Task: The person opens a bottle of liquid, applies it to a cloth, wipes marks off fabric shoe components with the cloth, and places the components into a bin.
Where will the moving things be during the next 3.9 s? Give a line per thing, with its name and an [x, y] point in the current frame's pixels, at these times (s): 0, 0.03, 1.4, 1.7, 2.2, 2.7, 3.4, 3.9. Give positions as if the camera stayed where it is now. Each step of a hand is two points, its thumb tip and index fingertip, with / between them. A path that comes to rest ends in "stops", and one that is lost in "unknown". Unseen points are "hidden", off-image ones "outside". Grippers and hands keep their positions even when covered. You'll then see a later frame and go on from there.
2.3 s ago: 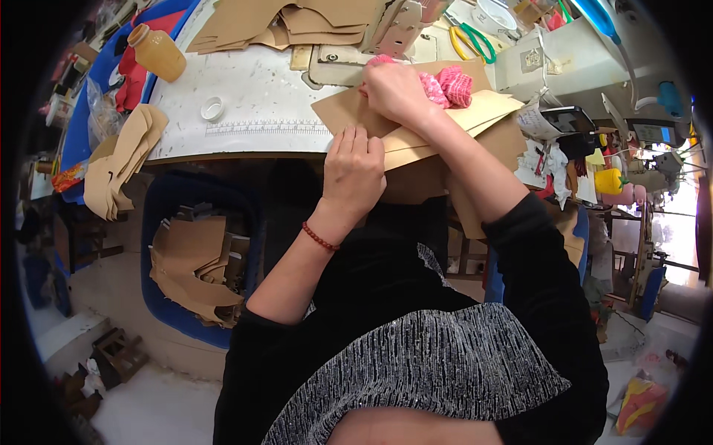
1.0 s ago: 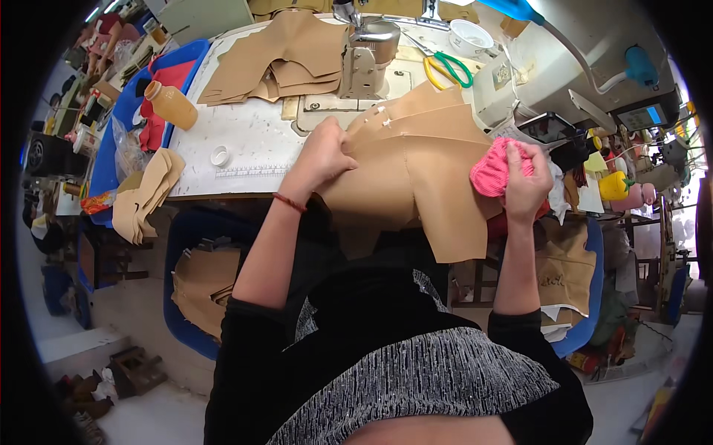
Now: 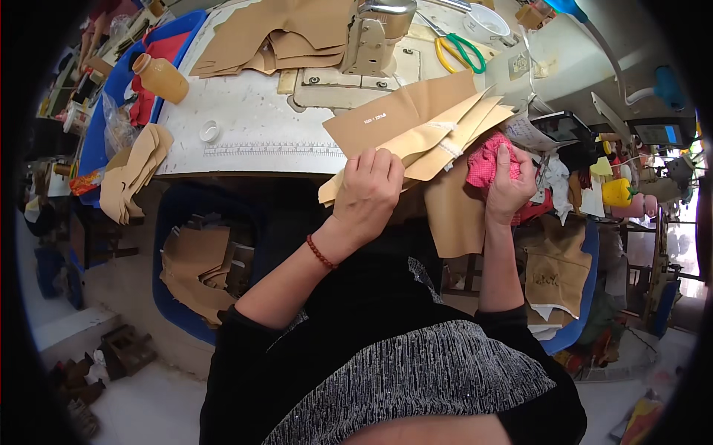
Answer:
pink cloth: [488, 162] [488, 163] [502, 160] [538, 137] [498, 142] [520, 141] [488, 154] [494, 130]
stack of tan shoe components: [426, 139] [426, 139] [438, 165] [443, 190] [167, 325] [178, 294] [174, 267] [174, 267]
left hand: [385, 180]/[394, 159] [385, 181]/[394, 161] [402, 144]/[397, 141] [373, 233]/[370, 222] [180, 292]/[175, 272] [187, 284]/[182, 277] [177, 302]/[165, 304] [152, 251]/[141, 248]
right hand: [502, 147]/[508, 148] [502, 147]/[508, 148] [516, 146]/[519, 144] [536, 124]/[527, 121] [529, 107]/[531, 106] [548, 105]/[548, 101] [509, 115]/[508, 111] [492, 94]/[493, 94]

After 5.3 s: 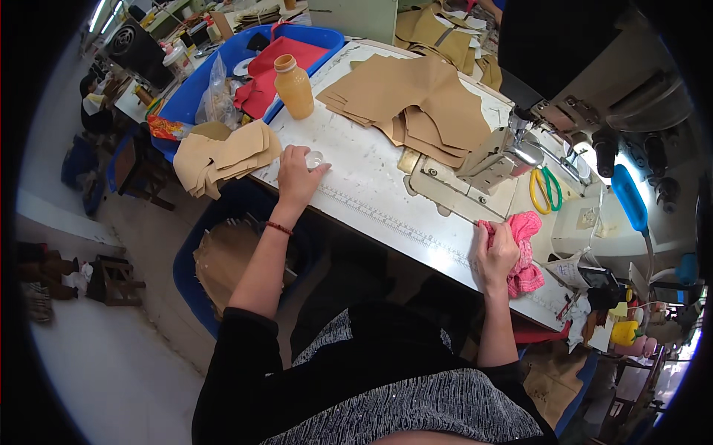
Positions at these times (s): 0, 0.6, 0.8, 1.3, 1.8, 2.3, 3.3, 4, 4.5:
stack of tan shoe components: [410, 102] [410, 102] [410, 102] [415, 107] [417, 101] [412, 104] [412, 104] [406, 103] [433, 109]
left hand: [325, 167]/[308, 153] [334, 141]/[318, 121] [357, 94]/[355, 90] [376, 96]/[368, 82] [376, 90]/[374, 79] [423, 133]/[425, 133] [373, 81]/[372, 79] [366, 83]/[357, 77] [419, 119]/[421, 117]

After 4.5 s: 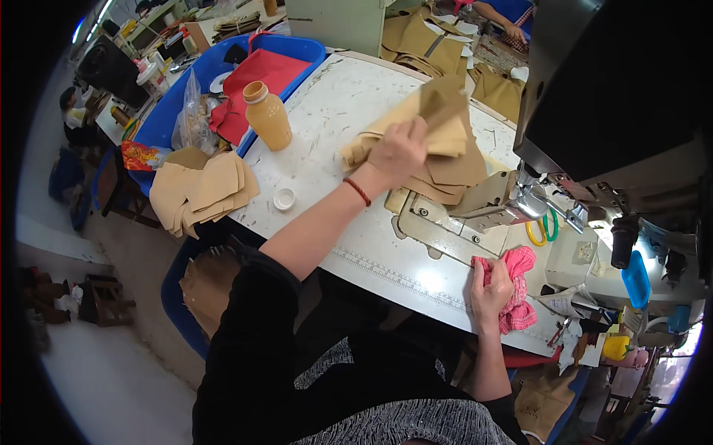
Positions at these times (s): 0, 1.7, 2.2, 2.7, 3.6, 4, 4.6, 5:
stack of tan shoe components: [423, 136] [415, 141] [397, 125] [401, 127] [396, 129] [395, 127] [414, 135] [408, 130]
left hand: [408, 147]/[410, 144] [461, 215]/[461, 212] [355, 92]/[350, 80] [363, 116]/[360, 109] [309, 128]/[298, 100] [346, 120]/[327, 105] [385, 122]/[378, 118] [360, 99]/[349, 93]

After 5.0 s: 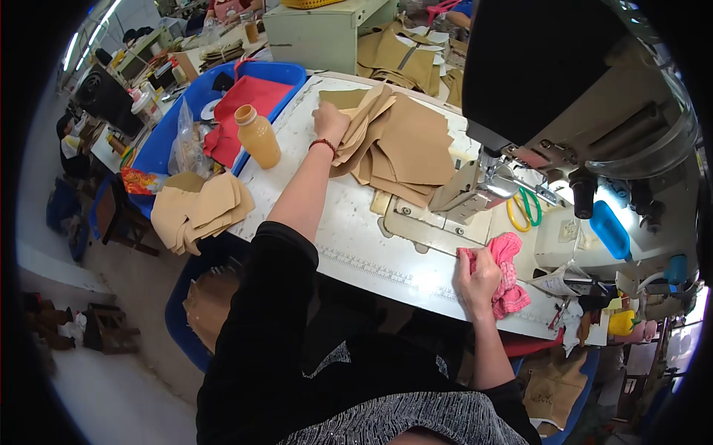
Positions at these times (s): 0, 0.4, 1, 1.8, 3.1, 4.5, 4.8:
pink cloth: [506, 275] [506, 274] [506, 276] [503, 276] [454, 286] stops
stack of tan shoe components: [390, 139] [392, 136] [393, 152] [388, 153] [346, 138] stops
plastic bottle of amber liquid: [258, 138] [258, 138] [258, 138] [258, 138] [267, 123] [289, 255] [290, 249]
white bottle cap: [278, 208] [278, 208] [278, 208] [278, 208] [283, 207] [279, 246] [270, 247]
left hand: [343, 114]/[332, 110] [338, 116]/[332, 114] [370, 144]/[373, 144] [382, 171]/[381, 157] [288, 131]/[254, 120] [301, 271]/[271, 246] [305, 263]/[273, 238]
right hand: [465, 252]/[470, 255] [466, 251]/[471, 254] [465, 250]/[470, 253] [467, 248]/[471, 249] [281, 219]/[292, 194] [301, 231]/[290, 233] [294, 227]/[284, 230]

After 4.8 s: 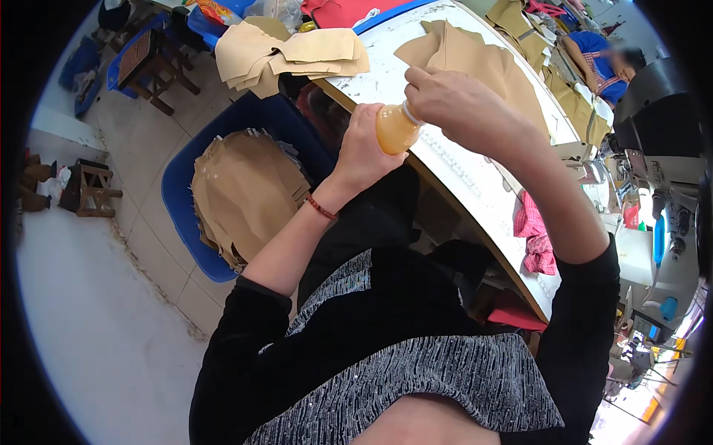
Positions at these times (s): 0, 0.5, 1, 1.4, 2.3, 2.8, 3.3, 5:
stack of tan shoe components: [474, 67] [474, 67] [474, 67] [474, 67] [474, 67] [474, 67] [474, 67] [465, 105]
plastic bottle of amber liquid: [398, 127] [404, 121] [406, 122] [411, 123] [448, 86] [461, 35] outside hidden
white bottle cap: [414, 109] [423, 96] [431, 97] [431, 107] [476, 65] hidden hidden hidden
left hand: [403, 149]/[388, 108] [408, 146]/[393, 105] [413, 150]/[397, 104] [420, 145]/[406, 102] [452, 112]/[451, 66] [468, 53]/[467, 15] outside unknown
right hand: [438, 105]/[427, 103] [432, 110]/[410, 78] [434, 112]/[424, 79] [419, 102]/[454, 101] [465, 45]/[480, 59] outside/[491, 15] outside [445, 118]/[447, 125]

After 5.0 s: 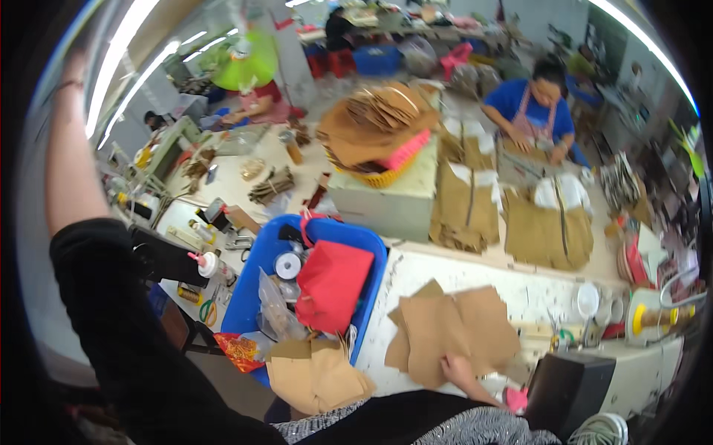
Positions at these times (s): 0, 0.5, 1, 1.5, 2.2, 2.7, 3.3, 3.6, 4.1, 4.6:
pink cloth: [516, 398] [516, 398] [516, 398] [527, 388] [533, 381] [545, 367] [544, 367] [541, 380] [544, 375] [546, 374]
stack of tan shoe components: [451, 332] [456, 334] [453, 334] [451, 329] [462, 328] [451, 327] [445, 335] [446, 327] [440, 318] [442, 332]
right hand: [440, 362]/[443, 361] [445, 364]/[448, 362] [476, 396]/[480, 393] [533, 396]/[542, 384] [538, 383]/[539, 375] [551, 367]/[556, 358] [551, 373]/[570, 358] [534, 391]/[545, 384] [537, 387]/[545, 378] [539, 386]/[546, 377]

